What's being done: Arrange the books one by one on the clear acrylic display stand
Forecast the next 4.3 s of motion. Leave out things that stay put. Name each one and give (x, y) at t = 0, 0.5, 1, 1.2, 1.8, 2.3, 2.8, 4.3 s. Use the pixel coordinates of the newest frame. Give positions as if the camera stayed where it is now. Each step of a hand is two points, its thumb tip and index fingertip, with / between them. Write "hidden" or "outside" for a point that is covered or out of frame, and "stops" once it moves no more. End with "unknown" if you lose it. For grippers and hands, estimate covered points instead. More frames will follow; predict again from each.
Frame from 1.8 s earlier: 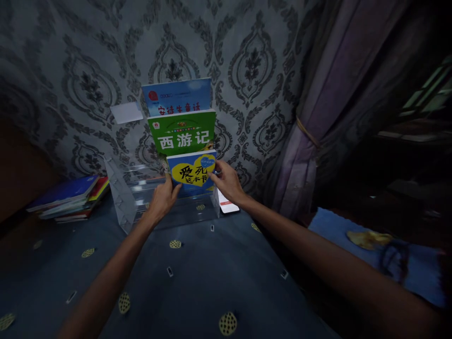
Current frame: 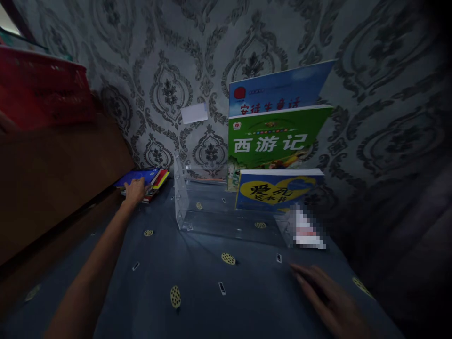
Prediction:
thin royal blue booklet: (138, 178) (134, 196) (155, 264) (155, 266) (151, 261) (161, 272) (243, 291) (247, 294)
left hand: (149, 185)/(146, 182) (138, 211)/(142, 209) (174, 299)/(182, 299) (227, 332)/(233, 334) (130, 252)/(133, 239) (139, 262)/(143, 245) (198, 270)/(196, 244) (224, 280)/(223, 260)
right hand: (297, 279)/(287, 268) (295, 280)/(287, 274) (293, 281)/(282, 278) (295, 282)/(283, 276) (214, 298)/(204, 272) (178, 283)/(178, 259) (277, 294)/(264, 278) (270, 283)/(266, 259)

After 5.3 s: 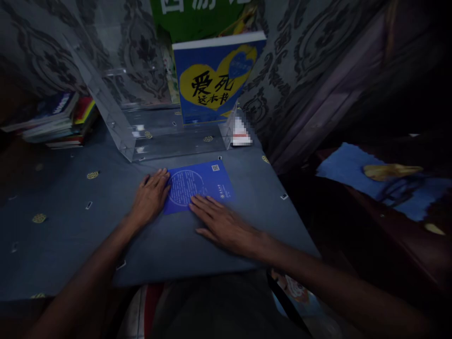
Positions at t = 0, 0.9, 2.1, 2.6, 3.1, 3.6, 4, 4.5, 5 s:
thin royal blue booklet: (197, 186) (197, 186) (197, 174) (197, 190) (197, 194) (197, 194) (194, 197) (200, 203) (202, 171)
left hand: (168, 185)/(171, 174) (214, 179)/(220, 167) (174, 191)/(182, 190) (187, 212)/(190, 212) (184, 194)/(185, 181) (176, 192)/(173, 183) (177, 184)/(173, 181) (179, 168)/(179, 156) (191, 170)/(184, 178)
right hand: (195, 231)/(186, 206) (222, 219)/(215, 197) (269, 170)/(257, 160) (183, 205)/(178, 189) (208, 186)/(205, 172) (197, 240)/(181, 223) (199, 226)/(186, 214) (209, 178)/(206, 178) (228, 160)/(227, 165)

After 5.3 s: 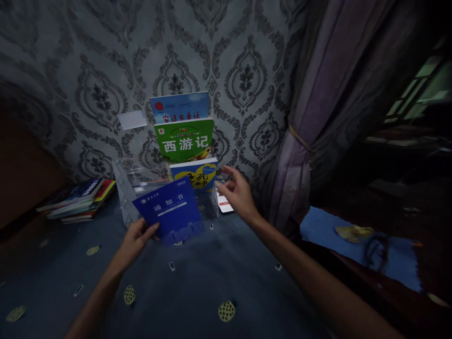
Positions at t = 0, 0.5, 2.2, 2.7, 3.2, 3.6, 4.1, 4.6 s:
thin royal blue booklet: (170, 211) (127, 153) (191, 154) hidden hidden hidden hidden hidden
left hand: (162, 223)/(157, 228) (129, 171)/(125, 177) (183, 180)/(185, 176) (185, 186)/(185, 181) (185, 184)/(184, 176) (185, 184)/(184, 176) (184, 185)/(182, 180) (94, 192)/(89, 187)
right hand: (214, 183)/(219, 169) (213, 176)/(208, 170) (202, 174)/(201, 168) (204, 179)/(204, 173) (205, 177)/(206, 170) (206, 169)/(208, 154) (206, 164)/(207, 157) (205, 166)/(210, 152)

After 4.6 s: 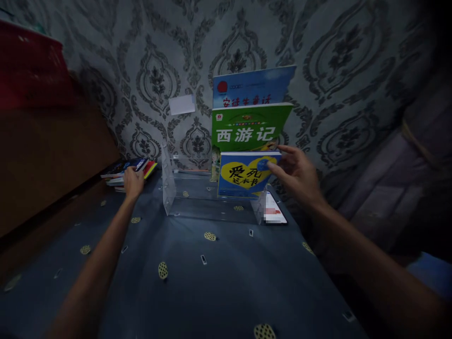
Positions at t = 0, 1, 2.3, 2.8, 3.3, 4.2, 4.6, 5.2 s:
dark blue military magazine: (126, 168) (120, 185) (178, 276) (232, 285) (256, 286) stops
left hand: (142, 171)/(138, 166) (124, 200)/(129, 197) (170, 262)/(169, 238) (214, 268)/(212, 240) (232, 269)/(231, 242) (233, 265)/(230, 243) (233, 267)/(231, 239) (218, 318)/(238, 297)
right hand: (264, 164)/(272, 148) (272, 229)/(271, 222) (256, 251)/(248, 247) (245, 260)/(236, 256) (240, 269)/(232, 264) (234, 262)/(230, 241) (257, 259)/(254, 239) (256, 259)/(253, 238)

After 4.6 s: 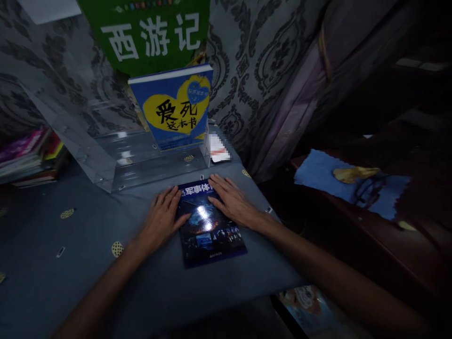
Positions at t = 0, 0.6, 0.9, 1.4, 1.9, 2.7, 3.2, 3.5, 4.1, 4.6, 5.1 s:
dark blue military magazine: (208, 221) (208, 221) (208, 221) (208, 221) (208, 221) (208, 221) (208, 221) (208, 221) (208, 221) (208, 221) (198, 224)
left hand: (189, 213)/(184, 190) (180, 259)/(193, 237) (178, 287)/(192, 266) (202, 200)/(208, 190) (201, 195)/(208, 186) (185, 212)/(187, 195) (185, 217)/(186, 197) (185, 217)/(186, 197) (185, 216)/(185, 198) (185, 216)/(185, 197) (179, 207)/(185, 191)
right hand: (208, 198)/(205, 181) (208, 198)/(204, 181) (207, 197)/(205, 180) (211, 194)/(206, 180) (235, 244)/(219, 225) (237, 261)/(222, 247) (201, 233)/(192, 212) (205, 214)/(199, 195) (211, 217)/(205, 197) (207, 197)/(203, 182) (217, 195)/(211, 185)

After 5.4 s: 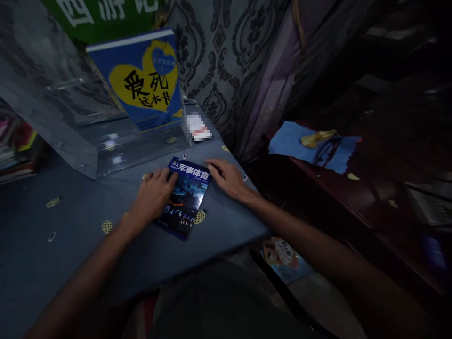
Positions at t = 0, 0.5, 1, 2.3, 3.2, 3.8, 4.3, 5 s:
dark blue military magazine: (183, 197) (179, 193) (183, 192) (176, 191) (176, 187) (175, 188) (175, 188) (173, 192)
left hand: (172, 184)/(178, 174) (201, 192)/(195, 187) (198, 189)/(194, 191) (184, 226)/(189, 205) (178, 216)/(188, 206) (187, 220)/(189, 207) (188, 219)/(189, 205) (155, 181)/(150, 168)
right hand: (208, 166)/(201, 162) (216, 157)/(208, 154) (219, 155)/(210, 151) (195, 174)/(189, 172) (190, 182)/(183, 170) (194, 218)/(188, 183) (195, 218)/(187, 185) (198, 220)/(187, 183)

